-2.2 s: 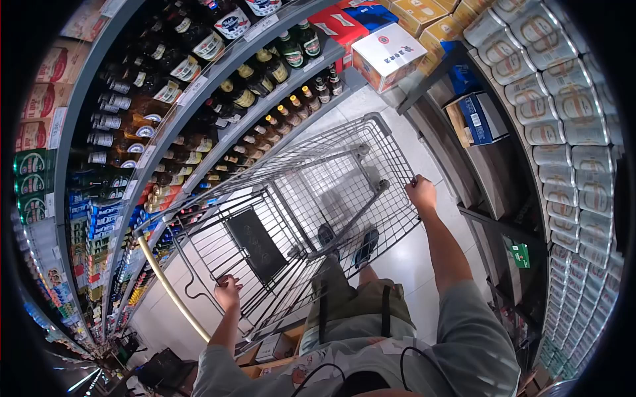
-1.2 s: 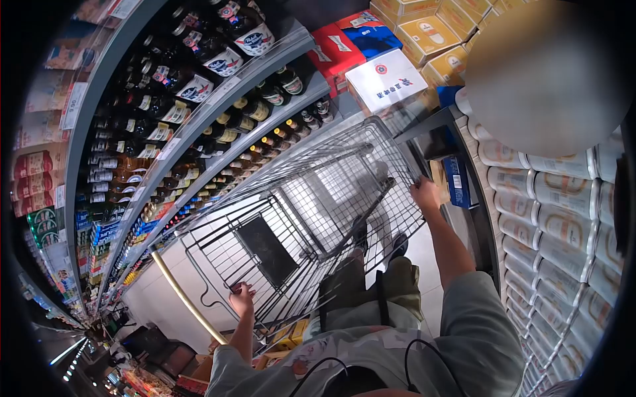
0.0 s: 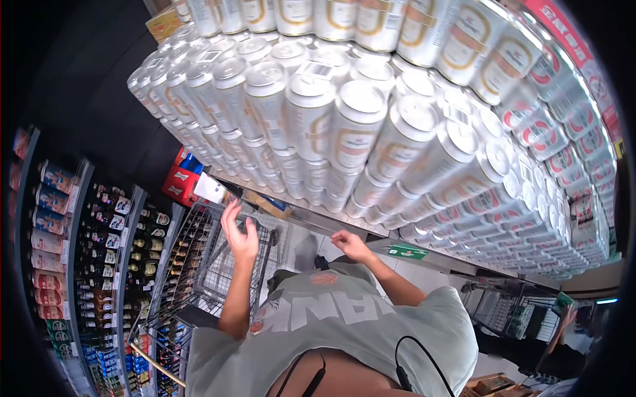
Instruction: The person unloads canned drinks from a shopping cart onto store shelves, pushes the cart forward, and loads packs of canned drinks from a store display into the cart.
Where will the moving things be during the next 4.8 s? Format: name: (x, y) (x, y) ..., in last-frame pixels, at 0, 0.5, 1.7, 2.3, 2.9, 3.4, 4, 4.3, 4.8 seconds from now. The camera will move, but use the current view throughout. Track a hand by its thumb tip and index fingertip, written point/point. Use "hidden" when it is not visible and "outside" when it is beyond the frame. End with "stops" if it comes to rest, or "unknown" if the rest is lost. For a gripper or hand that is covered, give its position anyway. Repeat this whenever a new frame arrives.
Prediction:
six-pack of silver and gold cans: (447, 149) (447, 149) (445, 152) (446, 156) (447, 167) (442, 183) (392, 277) (306, 287) (200, 283)
left hand: (248, 220)/(240, 207) (435, 157)/(480, 101) (425, 160)/(456, 92) (428, 170)/(459, 112) (406, 198)/(464, 132) (405, 202)/(476, 154) (352, 324)/(376, 269) (279, 334)/(271, 287) (201, 313)/(174, 289)
right hand: (335, 242)/(333, 238) (460, 248)/(466, 236) (470, 185)/(471, 85) (469, 195)/(471, 90) (465, 201)/(475, 128) (462, 217)/(479, 156) (410, 331)/(386, 264) (326, 328)/(264, 281) (204, 293)/(167, 293)

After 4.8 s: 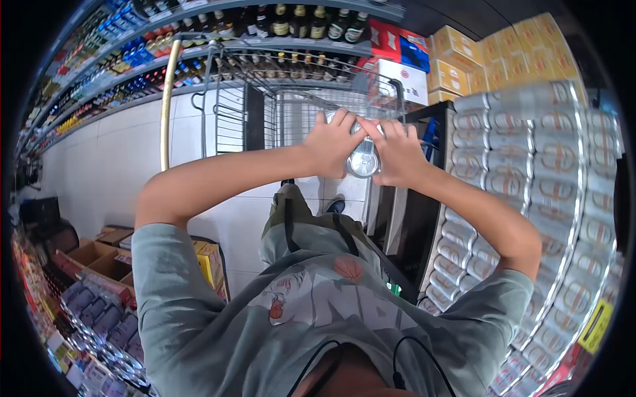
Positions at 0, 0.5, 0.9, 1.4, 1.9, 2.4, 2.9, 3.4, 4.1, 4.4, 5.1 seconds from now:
six-pack of silver and gold cans: (364, 147) (302, 108) (299, 107) (297, 101) (295, 96) stops
left hand: (340, 170)/(368, 127) (288, 108)/(298, 85) (285, 100)/(298, 80) (297, 108)/(299, 82) (384, 194)/(390, 188) (536, 305)/(550, 313) (551, 270)/(565, 288) (549, 266)/(565, 289) (544, 269)/(562, 286) stops
right hand: (377, 176)/(362, 118) (307, 105)/(295, 81) (305, 100)/(294, 79) (307, 114)/(308, 103) (415, 204)/(410, 207) (479, 308)/(484, 311) (449, 306)/(452, 307) (486, 324)/(495, 326) (532, 303)/(534, 309) (543, 313)/(540, 312) (546, 311)/(541, 311)

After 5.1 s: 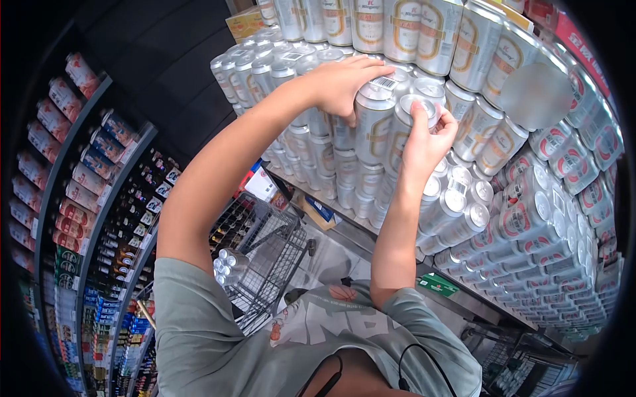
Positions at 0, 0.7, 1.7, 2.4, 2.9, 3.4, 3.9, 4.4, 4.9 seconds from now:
six-pack of silver and gold cans: (386, 107) (369, 115) (354, 143) (355, 143) (353, 149) (333, 207) (254, 251) (220, 274) (234, 285)
left hand: (347, 118)/(392, 68) (339, 136)/(380, 86) (305, 108)/(316, 113) (306, 108)/(314, 112) (301, 112)/(312, 113) (281, 177)/(287, 173) (230, 265)/(231, 270) (215, 290)/(213, 293) (232, 301)/(231, 302)
right hand: (416, 101)/(433, 107) (394, 150)/(429, 142) (377, 190)/(414, 181) (378, 194)/(416, 182) (378, 198)/(412, 189) (360, 240)/(387, 242) (273, 238)/(280, 230) (227, 261)/(229, 258) (241, 273)/(242, 272)

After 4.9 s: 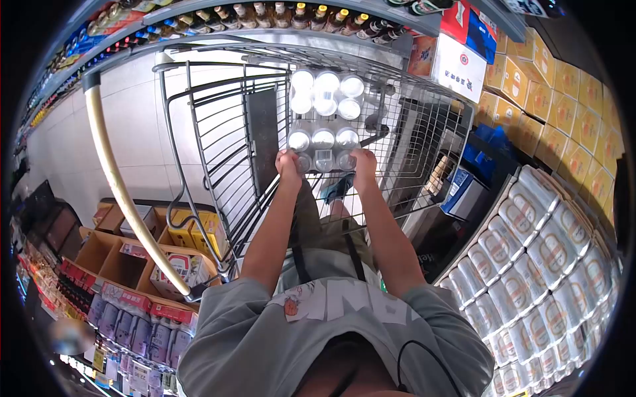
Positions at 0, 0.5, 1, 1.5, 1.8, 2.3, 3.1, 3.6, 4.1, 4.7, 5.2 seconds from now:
wire shopping cart: (308, 139) (308, 139) (308, 139) (308, 139) (308, 139) (308, 139) (332, 180) (331, 219) (314, 266) (282, 212) (275, 180)
six-pack of silver and gold cans: (323, 147) (323, 134) (316, 133) stops
six-pack of silver and gold cans: (499, 394) (499, 394) (499, 394) (499, 394) (499, 394) (499, 394) (533, 338) (535, 330) (531, 340) (430, 300) (384, 139)
left hand: (295, 156)/(290, 152) (295, 135)/(292, 134) (299, 149)/(280, 142) (298, 157)/(284, 141) (309, 207)/(303, 197) (342, 221)/(337, 206) (342, 245)/(343, 234) (340, 259)/(343, 250) (266, 275)/(265, 271) (197, 222)/(170, 215) (185, 200)/(174, 188)
right hand: (352, 152)/(354, 152) (350, 143)/(355, 141) (341, 217)/(342, 209) (330, 218)/(333, 224) (338, 216)/(339, 215) (439, 288)/(442, 286) (532, 345)/(562, 332) (533, 343)/(562, 328) (526, 352)/(557, 350) (435, 330)/(475, 278) (379, 153)/(402, 110)

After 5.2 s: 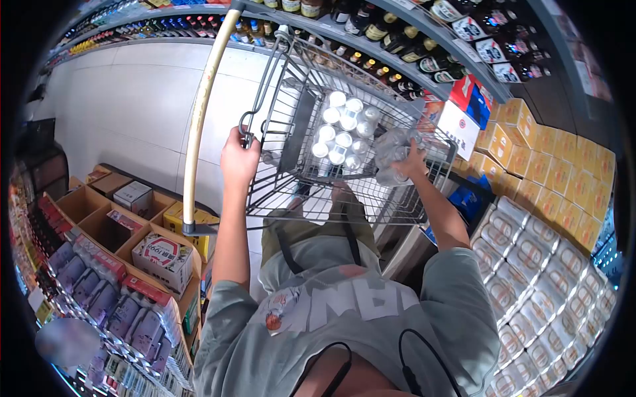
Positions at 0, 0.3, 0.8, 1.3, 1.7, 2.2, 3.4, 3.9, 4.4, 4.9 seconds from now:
wire shopping cart: (336, 144) (341, 137) (348, 136) (358, 145) (354, 152) (358, 145) (358, 146) (359, 148) (356, 148) (367, 131)
six-pack of silver and gold cans: (397, 157) (390, 140) (393, 131) stops
six-pack of silver and gold cans: (563, 274) (563, 274) (563, 274) (563, 274) (563, 274) (563, 274) (560, 276) (548, 291) (441, 210) (422, 150)
left hand: (254, 139)/(245, 129) (253, 141)/(250, 126) (255, 141)/(257, 122) (257, 129)/(258, 111) (259, 115)/(262, 108) (260, 105)/(253, 89) (258, 127)/(246, 130) (259, 124)/(249, 125) (259, 130)/(251, 127) (259, 131)/(255, 132)
right hand: (393, 166)/(414, 138) (374, 149)/(401, 134) (379, 135)/(402, 125) (352, 186)/(354, 183) (327, 217)/(337, 209) (444, 279)/(449, 257) (566, 292)/(584, 276) (552, 316)/(578, 286) (454, 241)/(479, 201) (431, 155)/(457, 141)

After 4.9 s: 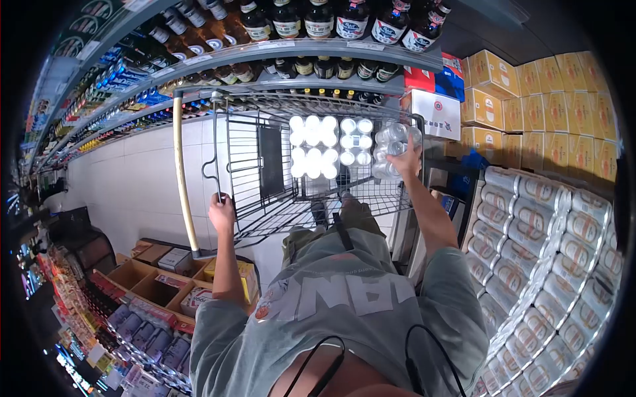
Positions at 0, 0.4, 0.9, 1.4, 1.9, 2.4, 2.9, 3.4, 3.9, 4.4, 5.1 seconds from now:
wire shopping cart: (310, 164) (311, 170) (310, 173) (316, 169) (313, 203) (316, 227) (318, 214) (421, 380) stops
six-pack of silver and gold cans: (396, 151) (386, 146) (374, 165) stops
left hand: (226, 197)/(225, 197) (229, 196)/(227, 198) (226, 195)/(223, 196) (223, 202)/(223, 202) (232, 229)/(230, 231) (238, 245)/(232, 240) (236, 247)/(220, 249) (472, 385)/(476, 387) (465, 366)/(483, 373) (465, 364)/(480, 377) (451, 374)/(467, 383)
right hand: (387, 157)/(410, 133) (380, 144)/(398, 127) (410, 143)/(424, 133) (415, 178)/(415, 180) (411, 215)/(412, 214) (400, 247)/(412, 238) (430, 339)/(434, 335) (442, 373)/(444, 370) (428, 369)/(431, 367) (431, 371)/(435, 369) (435, 391)/(447, 383)

